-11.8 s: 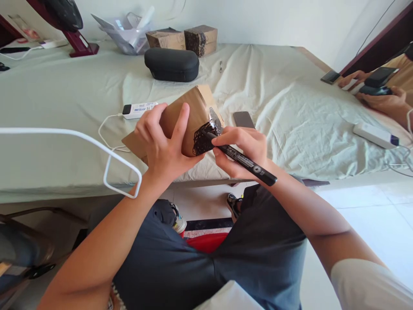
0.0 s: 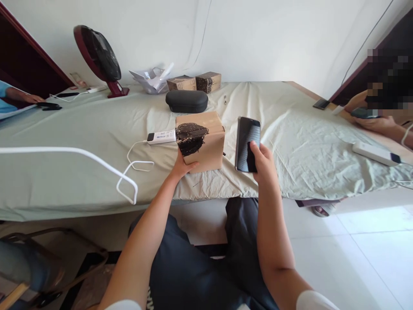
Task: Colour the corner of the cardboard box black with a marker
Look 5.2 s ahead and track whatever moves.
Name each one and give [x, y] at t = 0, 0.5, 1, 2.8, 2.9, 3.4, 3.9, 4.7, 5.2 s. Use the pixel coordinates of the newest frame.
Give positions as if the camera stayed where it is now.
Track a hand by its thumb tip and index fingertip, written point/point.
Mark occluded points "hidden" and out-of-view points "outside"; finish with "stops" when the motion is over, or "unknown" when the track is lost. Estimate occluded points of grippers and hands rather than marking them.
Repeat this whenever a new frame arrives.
cardboard box with blackened corner: [200, 141] [197, 142] [209, 142] [190, 159] [195, 160] [202, 148] [204, 159] [202, 159] [200, 163]
dark smartphone: [248, 145] [253, 157] hidden [253, 158] stops
left hand: [200, 162]/[190, 145] [199, 162]/[188, 145] [197, 173]/[199, 155] [170, 157]/[179, 158] [175, 165]/[183, 152] [213, 188]/[180, 145] [172, 165]/[189, 164] [180, 165]/[185, 152] [176, 168]/[180, 157]
right hand: [249, 142]/[244, 149] [249, 157]/[261, 150] [238, 166]/[266, 124] [214, 187]/[219, 155] [218, 184]/[224, 146] [204, 177]/[233, 141] [225, 158]/[211, 156] [214, 187]/[228, 143] [209, 193]/[229, 151]

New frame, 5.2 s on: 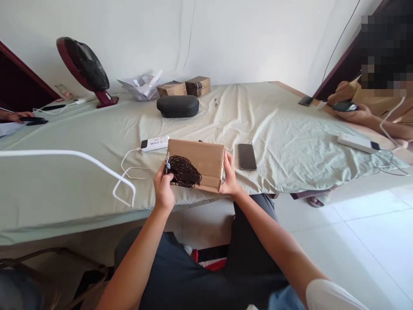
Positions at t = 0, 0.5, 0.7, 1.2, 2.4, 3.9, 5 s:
cardboard box with blackened corner: [196, 165] [197, 168] [193, 162] [187, 159] [197, 160] [194, 159] [164, 153]
black marker pen: hidden hidden hidden [216, 153] hidden hidden [236, 128]
left hand: [172, 172]/[175, 161] [193, 193]/[184, 169] [192, 186]/[181, 165] [190, 185]/[175, 160] [196, 186]/[183, 169] [195, 184]/[182, 169] [176, 173]/[155, 164]
right hand: [207, 194]/[223, 151] [223, 186]/[212, 158] [229, 160]/[217, 155] [220, 155]/[217, 151] [215, 160]/[213, 158] [211, 160]/[213, 156] [234, 129]/[229, 124]

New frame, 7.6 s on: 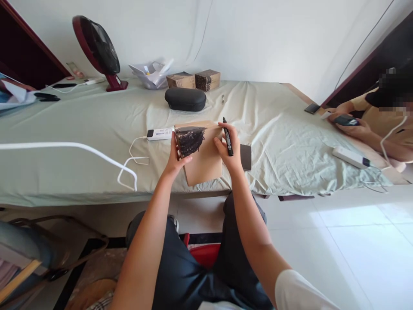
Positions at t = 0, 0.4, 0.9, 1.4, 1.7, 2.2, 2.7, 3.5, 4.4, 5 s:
cardboard box with blackened corner: [200, 152] [196, 147] [190, 143] [198, 142] [201, 145] [201, 144] [201, 146] [203, 145] [206, 147] [200, 148]
black marker pen: [227, 137] [240, 141] [218, 168] [230, 161] [234, 160] [225, 172] [231, 160] [241, 153] [243, 148] [252, 146]
left hand: [193, 157]/[176, 131] [197, 158]/[170, 127] [206, 158]/[182, 133] [207, 165]/[185, 134] [208, 171]/[189, 137] [208, 168]/[191, 136] [208, 171]/[193, 138] [204, 171]/[188, 137] [205, 171]/[190, 138] [198, 168]/[177, 133]
right hand: [215, 139]/[219, 126] [232, 135]/[233, 128] [209, 157]/[206, 157] [218, 151]/[216, 153] [220, 151]/[218, 153] [213, 155]/[211, 161] [218, 147]/[220, 154] [223, 147]/[226, 153] [230, 145]/[233, 151] [236, 133]/[238, 136]

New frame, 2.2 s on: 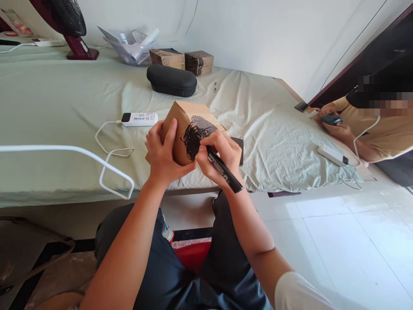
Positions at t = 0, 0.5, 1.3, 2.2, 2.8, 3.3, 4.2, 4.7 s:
cardboard box with blackened corner: [189, 132] [189, 135] [192, 134] [195, 136] [188, 137] [151, 128] [158, 127] [159, 125]
black marker pen: [222, 169] [229, 153] [243, 144] [245, 138] [257, 136] [208, 134] [197, 131] [198, 135]
left hand: [197, 162]/[176, 120] [197, 166]/[179, 124] [192, 165]/[173, 121] [193, 166]/[175, 123] [185, 162]/[157, 116] [148, 150]/[107, 107] [156, 145]/[117, 106] [157, 144]/[122, 106]
right hand: [204, 146]/[202, 153] [211, 136]/[214, 145] [218, 136]/[221, 144] [226, 135]/[229, 142] [236, 119]/[237, 124] [207, 138]/[207, 132] [198, 134]/[196, 129] [223, 130]/[228, 123]

